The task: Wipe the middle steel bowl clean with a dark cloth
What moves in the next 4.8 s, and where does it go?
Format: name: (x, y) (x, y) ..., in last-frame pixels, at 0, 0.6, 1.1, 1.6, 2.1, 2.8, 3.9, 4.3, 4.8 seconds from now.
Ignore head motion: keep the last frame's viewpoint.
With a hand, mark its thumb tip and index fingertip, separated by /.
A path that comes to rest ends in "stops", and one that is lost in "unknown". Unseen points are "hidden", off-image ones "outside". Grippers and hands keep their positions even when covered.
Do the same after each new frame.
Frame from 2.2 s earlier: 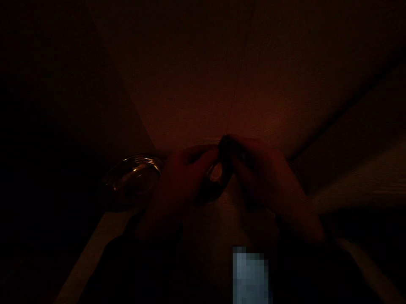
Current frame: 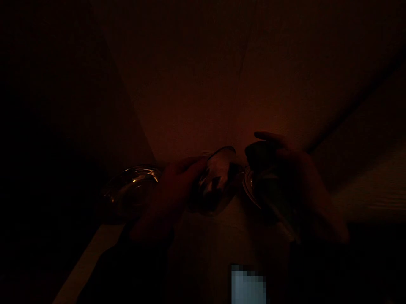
steel bowl: (214, 180) (214, 182) (205, 175) (202, 168) (203, 168) (204, 172) (208, 178) stops
dark patterned cloth: (266, 176) (246, 153) (213, 173) (202, 167) (207, 163) (208, 164) (216, 163) (217, 163) (220, 163)
left hand: (210, 158)/(213, 159) (210, 152)/(213, 154) (204, 149)/(206, 149) (199, 146)/(202, 149) (201, 147)/(204, 149) (202, 148)/(206, 150) (205, 154)/(210, 160) (207, 152)/(211, 161) (214, 153)/(213, 162)
right hand: (269, 152)/(253, 135) (264, 147)/(283, 127) (219, 177)/(219, 150) (209, 182)/(200, 159) (214, 166)/(205, 151) (206, 180)/(206, 150) (215, 165)/(209, 151) (219, 163)/(213, 152) (221, 162)/(214, 153)

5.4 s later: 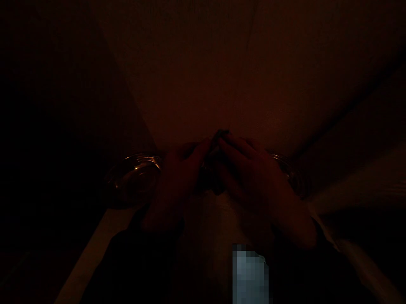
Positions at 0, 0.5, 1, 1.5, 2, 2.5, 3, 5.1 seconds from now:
steel bowl: (212, 166) (211, 165) (213, 165) (212, 162) (214, 160) (216, 161) (214, 162) (213, 158)
dark patterned cloth: (218, 156) (219, 157) (222, 154) (217, 147) (226, 152) (230, 153) (216, 158) (224, 149)
left hand: (215, 138)/(216, 147) (218, 138)/(217, 148) (219, 138)/(219, 147) (209, 138)/(209, 140) (214, 134)/(211, 142) (211, 133)/(210, 142) (207, 136)/(209, 144) (209, 130)/(210, 145)
right hand: (219, 161)/(215, 140) (221, 161)/(216, 138) (223, 156)/(218, 139) (215, 169)/(209, 146) (229, 153)/(227, 135) (232, 150)/(227, 135) (216, 172)/(207, 150) (224, 156)/(220, 134)

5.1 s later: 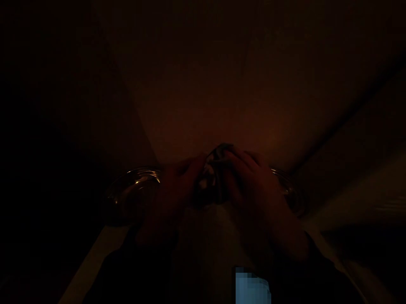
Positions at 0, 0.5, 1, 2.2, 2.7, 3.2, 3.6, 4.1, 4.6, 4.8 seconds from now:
steel bowl: (213, 176) (218, 176) (218, 176) hidden hidden (222, 181) (217, 182) (216, 184) (217, 183) (223, 183)
dark patterned cloth: (223, 167) (234, 169) (218, 175) (197, 176) (278, 158) (230, 166) (218, 172) (227, 161) (231, 163) (271, 160)
right hand: (223, 174)/(219, 153) (236, 170)/(230, 152) (224, 188)/(215, 169) (208, 202)/(194, 195) (283, 157)/(278, 138) (233, 181)/(223, 162) (226, 185)/(215, 166) (233, 173)/(224, 157) (234, 172)/(226, 154) (259, 160)/(262, 147)

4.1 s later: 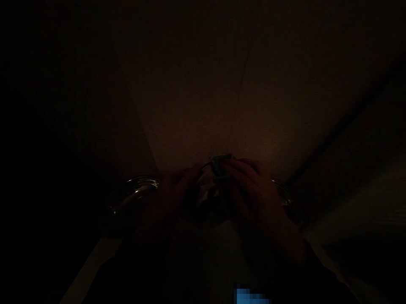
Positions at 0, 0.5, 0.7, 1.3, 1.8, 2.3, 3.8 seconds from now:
dark patterned cloth: (223, 171) (226, 173) (264, 170) (260, 169) (225, 175) (221, 171) (228, 171)
right hand: (227, 183)/(219, 167) (229, 182)/(222, 165) (252, 170)/(256, 158) (265, 165)/(267, 160) (227, 191)/(215, 172) (223, 190)/(212, 172) (233, 177)/(221, 161)

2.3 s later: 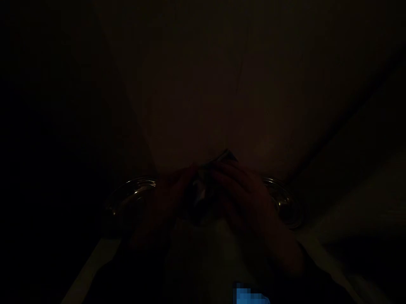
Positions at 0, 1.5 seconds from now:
right hand: (221, 191)/(211, 172) (232, 177)/(220, 161)

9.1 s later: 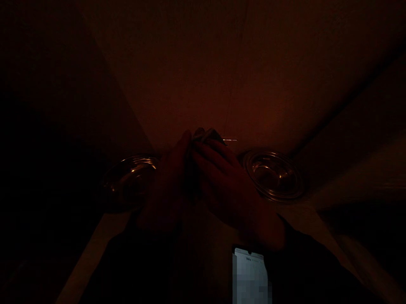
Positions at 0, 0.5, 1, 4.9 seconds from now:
dark patterned cloth: (204, 145) (203, 145) (210, 146) (243, 139)
right hand: (203, 172)/(189, 152) (202, 172)/(190, 151) (209, 166)/(196, 146) (256, 129)/(240, 125)

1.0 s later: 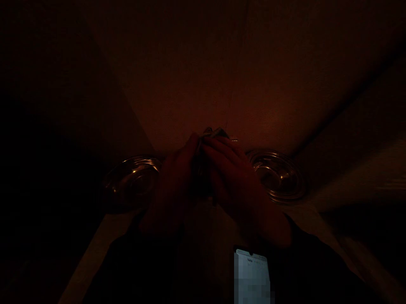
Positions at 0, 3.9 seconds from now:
dark patterned cloth: (211, 147) (245, 140)
right hand: (211, 167)/(197, 147) (258, 130)/(241, 126)

